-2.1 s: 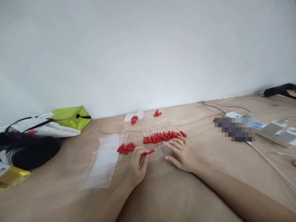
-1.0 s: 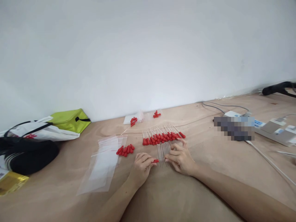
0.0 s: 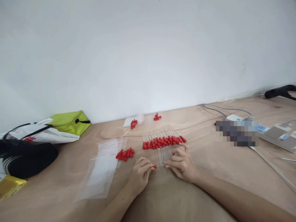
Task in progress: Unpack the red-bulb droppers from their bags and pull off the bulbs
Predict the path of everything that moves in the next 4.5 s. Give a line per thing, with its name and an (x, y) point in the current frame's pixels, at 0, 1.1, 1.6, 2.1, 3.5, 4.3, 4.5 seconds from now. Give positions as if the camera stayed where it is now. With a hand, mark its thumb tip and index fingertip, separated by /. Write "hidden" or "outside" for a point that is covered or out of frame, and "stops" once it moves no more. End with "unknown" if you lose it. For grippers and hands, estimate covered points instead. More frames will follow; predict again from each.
red rubber dropper bulb: (154, 167) (126, 149) (127, 151) (127, 151) (127, 151) hidden hidden
clear glass dropper tube: (164, 165) (175, 157) stops
red rubber dropper bulb: (183, 139) (183, 139) (183, 139) (183, 139) (164, 170) (179, 148) (178, 147)
clear glass dropper tube: (177, 133) (177, 133) (177, 133) (177, 133) (157, 170) (150, 156) (155, 163)
left hand: (154, 166)/(156, 170) (126, 153)/(124, 150) (124, 136)/(123, 136) (126, 130)/(125, 131) (153, 170)/(155, 174) (145, 164)/(150, 161) (154, 167)/(157, 164)
right hand: (167, 165)/(163, 164) (179, 154)/(177, 155) (177, 153)/(174, 152) (180, 147)/(176, 147) (166, 171)/(164, 171) (177, 150)/(183, 150) (176, 149)/(183, 150)

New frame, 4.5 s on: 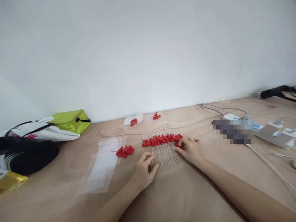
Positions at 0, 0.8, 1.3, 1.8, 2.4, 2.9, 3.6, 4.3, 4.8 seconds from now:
red rubber dropper bulb: (180, 136) (177, 138) (168, 152) (165, 161) (165, 166) (183, 139) (182, 143) (180, 142) hidden
clear glass dropper tube: hidden (173, 131) (161, 154) (158, 163) (158, 166) (147, 151) (154, 160) stops
left hand: (154, 164)/(156, 160) (156, 172)/(154, 159) (147, 161)/(147, 149) (154, 164)/(158, 163) (153, 166)/(157, 169) (142, 158)/(148, 150) (154, 172)/(156, 157) (154, 171)/(158, 162) (154, 171)/(155, 164)
right hand: (175, 146)/(181, 148) (172, 135)/(173, 137) (171, 153)/(168, 151) (165, 165)/(163, 160) (168, 167)/(167, 168) (182, 141)/(182, 140) (182, 144)/(184, 146) (178, 141)/(178, 140) (176, 137)/(176, 139)

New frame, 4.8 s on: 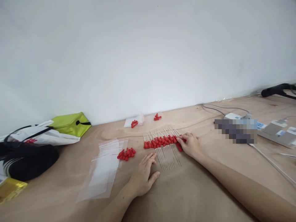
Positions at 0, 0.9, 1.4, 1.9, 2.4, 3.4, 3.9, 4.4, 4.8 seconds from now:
red rubber dropper bulb: (179, 139) (168, 163) (166, 169) (175, 153) (184, 143) stops
clear glass dropper tube: (174, 133) (160, 165) (161, 170) (152, 160) (148, 155) (155, 160) (157, 161) hidden hidden
red rubber dropper bulb: hidden (183, 137) (183, 137) (183, 137) (183, 137) (183, 137) (179, 135) (166, 162) (166, 164)
clear glass dropper tube: hidden hidden hidden hidden hidden hidden (173, 129) (158, 163) (160, 165)
left hand: (157, 173)/(157, 166) (158, 166)/(161, 165) (159, 168)/(161, 171) (148, 162)/(153, 158) (145, 160)/(150, 161) (154, 171)/(156, 167) (153, 169)/(153, 153) (155, 165)/(159, 159) (159, 166)/(161, 166)
right hand: (178, 137)/(178, 140) (169, 166)/(166, 163) (168, 169)/(167, 169) (177, 154)/(174, 152) (184, 144)/(187, 146) (179, 140)/(181, 142) (182, 136)/(182, 140) (171, 163)/(169, 163) (167, 166)/(164, 162)

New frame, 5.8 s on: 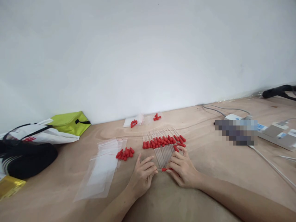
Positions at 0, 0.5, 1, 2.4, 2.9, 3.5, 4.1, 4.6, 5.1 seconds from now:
red rubber dropper bulb: (164, 170) (175, 149) (181, 143) (181, 140) stops
clear glass dropper tube: (158, 170) (141, 173) (138, 176) (153, 164) (154, 165) hidden hidden hidden hidden
red rubber dropper bulb: hidden hidden hidden (183, 135) (184, 135) (167, 162) (164, 170) stops
clear glass dropper tube: hidden hidden hidden (178, 131) (178, 130) (157, 163) (157, 170) stops
left hand: (155, 170)/(158, 173) (138, 158)/(140, 162) (130, 163)/(132, 164) (164, 179)/(151, 156) (159, 173)/(152, 159) (149, 165)/(151, 158) (154, 168)/(156, 173) (153, 170)/(157, 175) (153, 170)/(156, 176)
right hand: (168, 171)/(167, 172) (178, 152)/(177, 152) (181, 144)/(184, 145) (182, 134)/(185, 139) (183, 133)/(186, 139) (167, 163)/(166, 162) (165, 170)/(166, 170) (167, 172)/(167, 173) (168, 174)/(167, 174)

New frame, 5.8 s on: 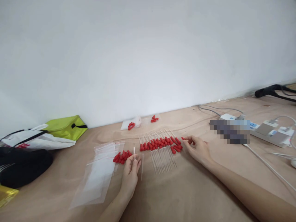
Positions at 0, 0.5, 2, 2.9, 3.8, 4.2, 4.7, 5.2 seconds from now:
clear glass dropper tube: (135, 154) (150, 165) (150, 165) hidden hidden hidden hidden hidden
red rubber dropper bulb: (174, 140) (174, 140) (174, 132) (160, 172) (169, 153) (181, 138) stops
clear glass dropper tube: hidden hidden (171, 127) (153, 172) (143, 161) (141, 156) (146, 164) (148, 166)
left hand: (135, 159)/(137, 157) (143, 167)/(143, 156) (148, 173)/(144, 153) (151, 172)/(154, 174) (139, 166)/(143, 163) (136, 164)/(142, 156) (147, 168)/(147, 158) (150, 179)/(148, 158)
right hand: (184, 141)/(184, 141) (182, 143)/(184, 146) (175, 134)/(176, 138) (163, 173)/(162, 173) (173, 155)/(169, 152) (182, 140)/(183, 140) (181, 142)/(182, 144) (184, 138)/(185, 137)

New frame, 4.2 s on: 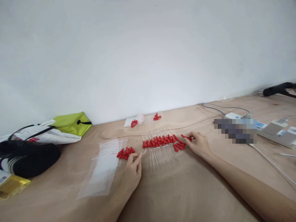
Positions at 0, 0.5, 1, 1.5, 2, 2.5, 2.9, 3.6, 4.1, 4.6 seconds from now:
clear glass dropper tube: (144, 152) (149, 161) (150, 162) (150, 162) (150, 162) (150, 162) hidden hidden hidden hidden
red rubber dropper bulb: (176, 138) (176, 138) (176, 138) (176, 138) (176, 138) (171, 151) (162, 166) (163, 170) (167, 168) (183, 131)
clear glass dropper tube: hidden hidden (171, 132) (171, 132) (171, 132) (159, 148) (156, 167) (157, 170) (155, 170) (142, 153)
left hand: (139, 160)/(144, 153) (149, 164)/(149, 154) (152, 175)/(150, 155) (152, 172)/(150, 154) (152, 172)/(150, 155) (147, 162)/(145, 149) (154, 166)/(157, 167) (154, 169)/(156, 171) (149, 168)/(153, 170) (138, 160)/(143, 151)
right hand: (185, 138)/(186, 138) (184, 140)/(185, 142) (187, 136)/(188, 135) (183, 135)/(184, 137) (174, 135)/(178, 137) (172, 152)/(169, 147) (165, 166)/(162, 165) (167, 170)/(166, 170) (170, 169)/(169, 170) (184, 134)/(186, 133)

